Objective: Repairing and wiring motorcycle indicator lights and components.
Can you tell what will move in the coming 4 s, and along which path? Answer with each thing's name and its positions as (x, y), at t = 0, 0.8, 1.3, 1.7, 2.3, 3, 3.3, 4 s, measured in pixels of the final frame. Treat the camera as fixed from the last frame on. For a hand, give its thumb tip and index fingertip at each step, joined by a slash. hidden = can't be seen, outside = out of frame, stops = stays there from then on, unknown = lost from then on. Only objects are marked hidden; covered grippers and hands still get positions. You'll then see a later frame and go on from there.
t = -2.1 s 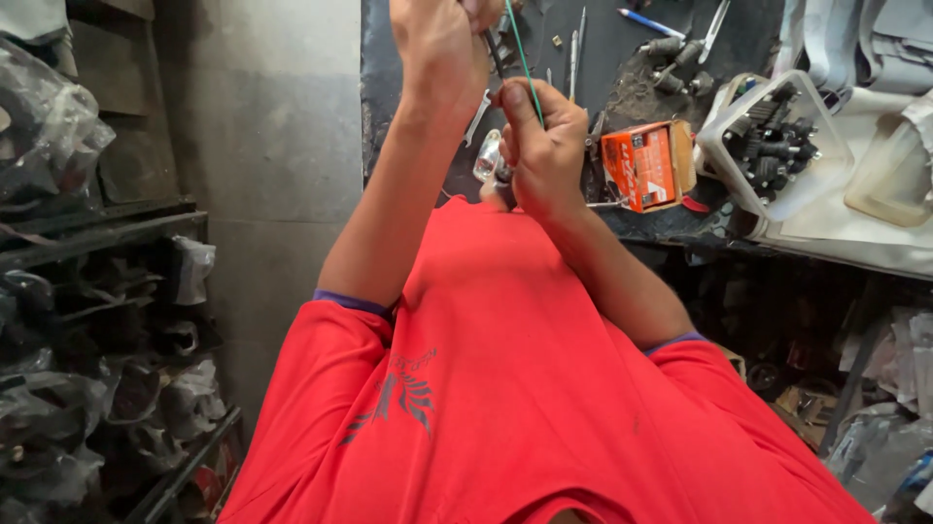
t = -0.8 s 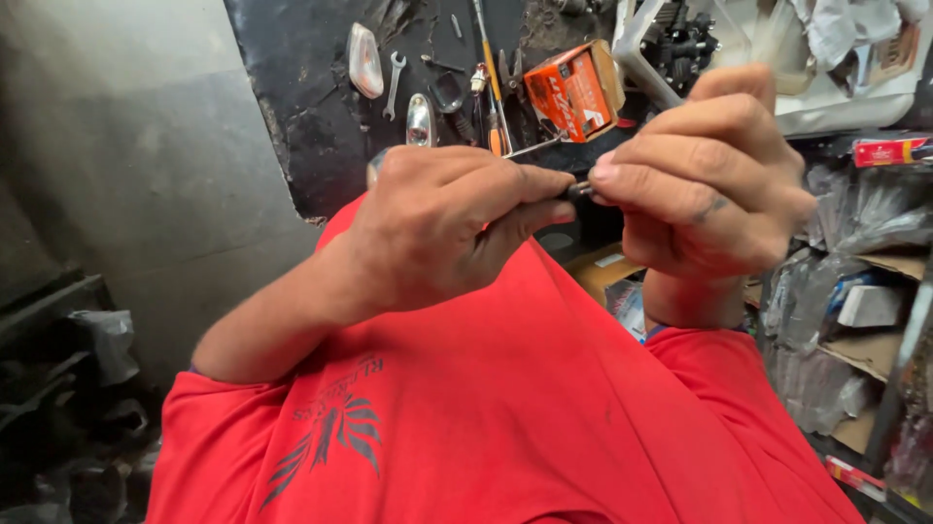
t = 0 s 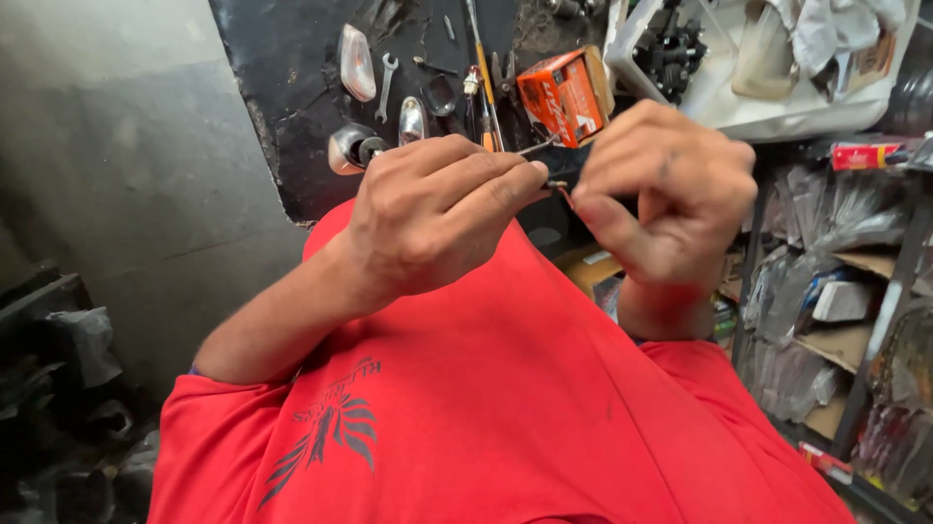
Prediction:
black indicator housing with red and green wires: (350, 148) (392, 116) (397, 155) (402, 169) (376, 167) hidden hidden hidden
black wire sleeve: (550, 185) (516, 197) (504, 201) (481, 203) (468, 194) (436, 152) (415, 113) (379, 61)
black rubber indicator stem: (372, 148) (398, 151) (407, 153) (422, 171) (395, 162) hidden hidden hidden
left hand: (528, 185)/(532, 166) (457, 177)/(451, 175) (486, 216)/(484, 210) (479, 217)/(471, 214) (462, 205)/(463, 201) (436, 161)/(441, 161) (413, 122)/(423, 119) (333, 3)/(359, 12)
right hand: (565, 205)/(579, 181) (636, 81)/(639, 78) (515, 195)/(511, 184) (495, 218)/(490, 209) (479, 196)/(471, 192) (468, 80)/(480, 79) (435, 57)/(430, 58) (415, 106)/(402, 107)

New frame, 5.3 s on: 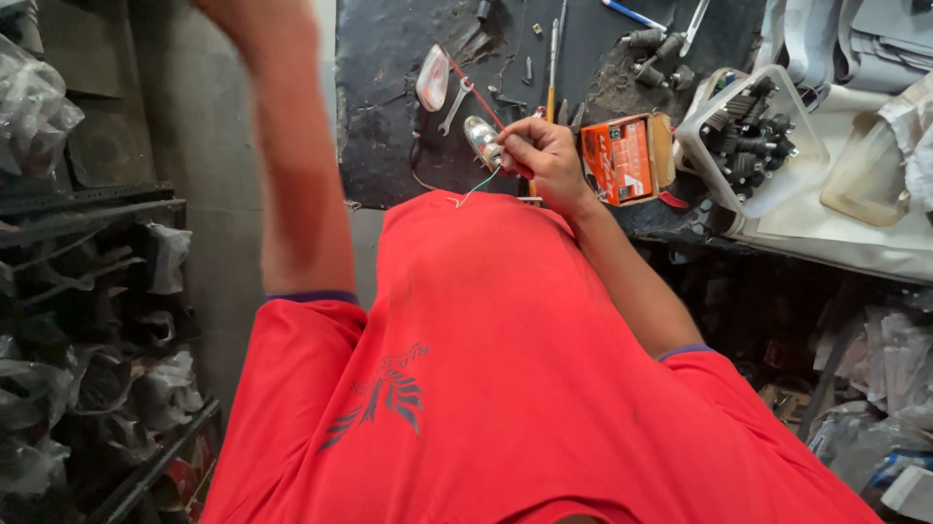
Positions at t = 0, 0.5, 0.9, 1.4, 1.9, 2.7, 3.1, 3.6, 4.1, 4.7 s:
black indicator housing with red and green wires: (515, 163) (512, 155) (514, 170) (545, 198) (582, 218) (610, 259) (627, 264) (593, 234) (596, 236) (604, 246)
black rubber indicator stem: hidden hidden hidden (523, 139) (550, 172) (570, 218) (603, 220) (592, 176) (592, 188) (590, 189)
silver threaded metal tube: hidden hidden hidden (504, 118) (435, 63) (413, 24) hidden hidden hidden hidden
right hand: (509, 137)/(500, 143) (547, 100)/(537, 100) (556, 93)/(542, 93) (530, 153)/(527, 122) (565, 185)/(545, 173) (585, 226)/(564, 210) (617, 223)/(589, 214) (604, 186)/(578, 175) (591, 216)/(576, 192) (601, 213)/(591, 202)

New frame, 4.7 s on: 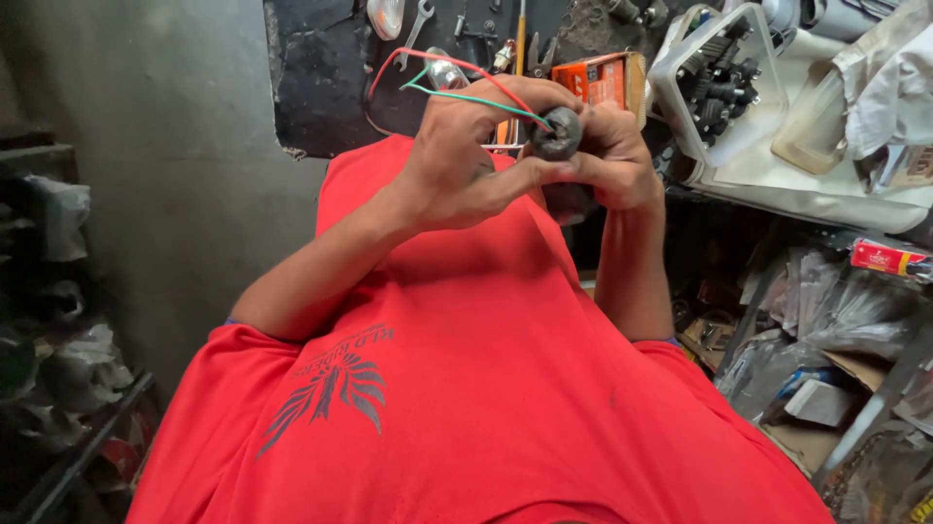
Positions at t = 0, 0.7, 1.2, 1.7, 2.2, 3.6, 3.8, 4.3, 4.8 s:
black indicator housing with red and green wires: (569, 199) (575, 201) (542, 170) (473, 100) (482, 134) (457, 117) (458, 115) (487, 112) (488, 93)
black rubber indicator stem: (555, 132) outside outside (471, 30) (466, 31) hidden outside hidden hidden
left hand: (558, 165)/(564, 107) (469, 31)/outside outside (473, 31)/(478, 1) (461, 11)/(470, 3) outside outside (474, 120)/(515, 102) (495, 119)/(522, 49)
right hand: (567, 161)/(555, 148) (557, 164)/(546, 164) (522, 164)/(519, 161) (500, 83)/(496, 95) (491, 81)/(481, 74) (548, 88)/(529, 97) (549, 106)/(538, 103) (623, 71)/(600, 83) (774, 113)/(803, 109)

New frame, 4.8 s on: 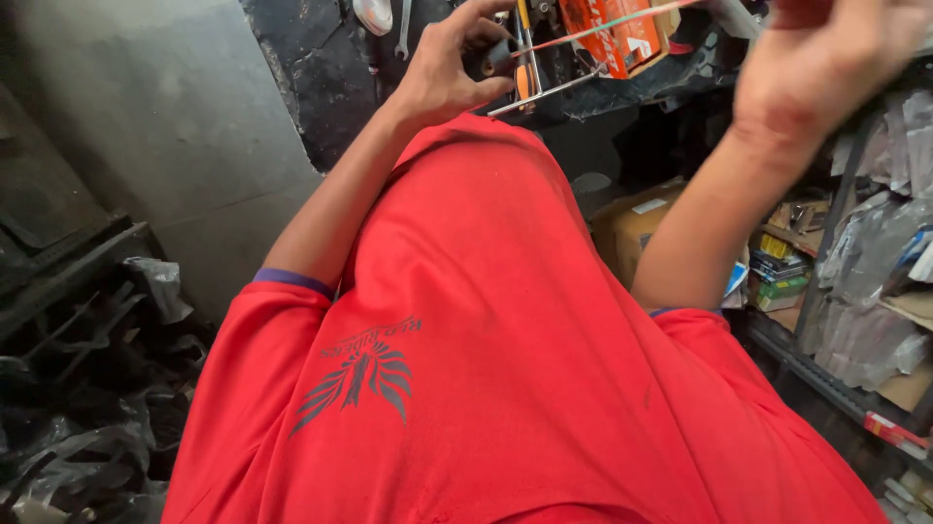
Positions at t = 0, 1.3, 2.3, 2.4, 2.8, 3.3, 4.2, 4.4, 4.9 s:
black indicator housing with red and green wires: (487, 61) (597, 123) (535, 114) (539, 114) (549, 118) (569, 113) (665, 27) (645, 32) (587, 47)
black wire sleeve: hidden hidden outside outside outside outside outside outside (855, 12)
left hand: (502, 85)/(511, 0) (656, 110)/(656, 107) (581, 90)/(574, 104) (585, 90)/(580, 105) (596, 91)/(590, 110) (588, 95)/(585, 109) (658, 86)/(649, 66) (749, 55)/(753, 38) (766, 50)/(762, 45)
right hand: outside outside outside outside outside outside outside outside (818, 40)/(834, 6)

